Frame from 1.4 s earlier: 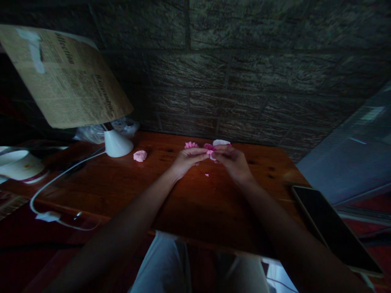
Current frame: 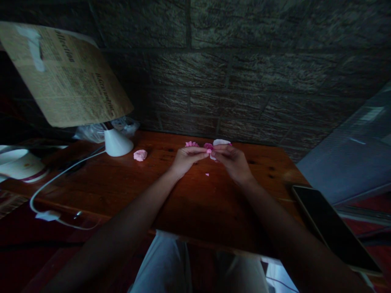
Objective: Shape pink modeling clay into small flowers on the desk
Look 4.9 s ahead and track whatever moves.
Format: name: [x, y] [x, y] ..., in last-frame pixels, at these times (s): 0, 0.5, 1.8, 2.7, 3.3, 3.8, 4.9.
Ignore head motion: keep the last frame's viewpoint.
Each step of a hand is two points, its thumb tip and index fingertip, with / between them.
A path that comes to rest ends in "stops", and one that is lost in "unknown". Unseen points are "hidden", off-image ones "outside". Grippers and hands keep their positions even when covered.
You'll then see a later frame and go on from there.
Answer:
small pink clay flower bud: [209, 151] [209, 153] [209, 152] [207, 149] [207, 148] [206, 149] [202, 148]
right hand: [209, 153]/[210, 150] [207, 153]/[210, 152] [209, 151]/[207, 153] [206, 154]/[206, 153] [207, 154]/[205, 155] [206, 154]/[204, 155] [205, 171]/[206, 174]

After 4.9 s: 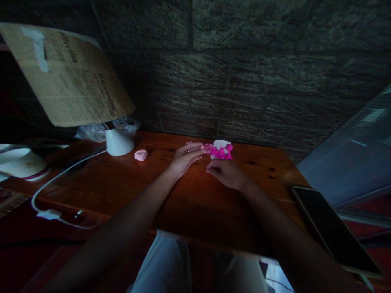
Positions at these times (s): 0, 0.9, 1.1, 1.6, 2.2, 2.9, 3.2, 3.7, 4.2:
right hand: [206, 171]/[206, 173] [207, 159]/[210, 164] [209, 157]/[209, 159] [211, 156]/[209, 154] [210, 157]/[211, 154] [215, 153]/[214, 154] [207, 158]/[205, 158] [205, 158]/[205, 162] [204, 162]/[203, 162]

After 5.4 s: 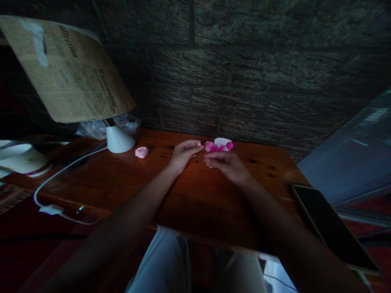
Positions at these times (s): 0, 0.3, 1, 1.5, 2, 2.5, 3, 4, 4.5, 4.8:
right hand: [205, 162]/[202, 159] [209, 160]/[207, 156] [208, 156]/[209, 157] [205, 161]/[204, 159] [207, 161]/[204, 159] [203, 164]/[202, 163] [202, 166]/[203, 166] [201, 159]/[205, 170] [204, 163]/[202, 167] [202, 163]/[203, 170]

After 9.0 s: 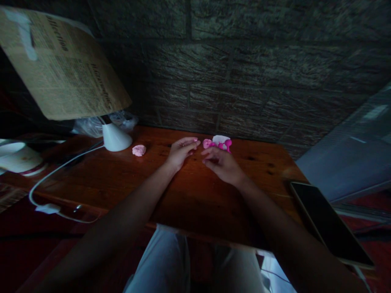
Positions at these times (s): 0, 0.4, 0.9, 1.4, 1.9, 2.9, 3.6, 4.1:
right hand: [203, 161]/[199, 157] [204, 163]/[199, 162] [201, 162]/[197, 162] [202, 163]/[198, 163] [204, 164]/[196, 162] [203, 164]/[198, 161] [204, 166]/[198, 166] [204, 168]/[198, 168]

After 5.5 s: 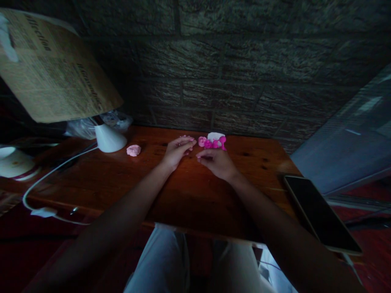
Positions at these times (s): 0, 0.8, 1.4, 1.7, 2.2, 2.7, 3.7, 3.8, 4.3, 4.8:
small pink clay flower bud: [192, 139] [194, 140] [200, 146] [197, 142] [198, 143] [201, 149] [198, 143] stops
tiny pink clay piece: hidden hidden [193, 167] [193, 164] [194, 165] [194, 167] hidden hidden [203, 144] [205, 143]
left hand: [197, 143]/[195, 140] [199, 143]/[196, 141] [202, 150]/[202, 149] [200, 146]/[200, 144] [202, 148]/[199, 146] [203, 153]/[201, 150] [201, 147]/[200, 144] stops
right hand: [198, 159]/[192, 159] [195, 163]/[191, 165] [194, 167]/[188, 170] [194, 166]/[188, 167] [195, 167]/[189, 168] [195, 169]/[189, 169] [202, 149]/[200, 147] [202, 148]/[201, 146] [200, 146]/[205, 144] [207, 143]/[206, 140]

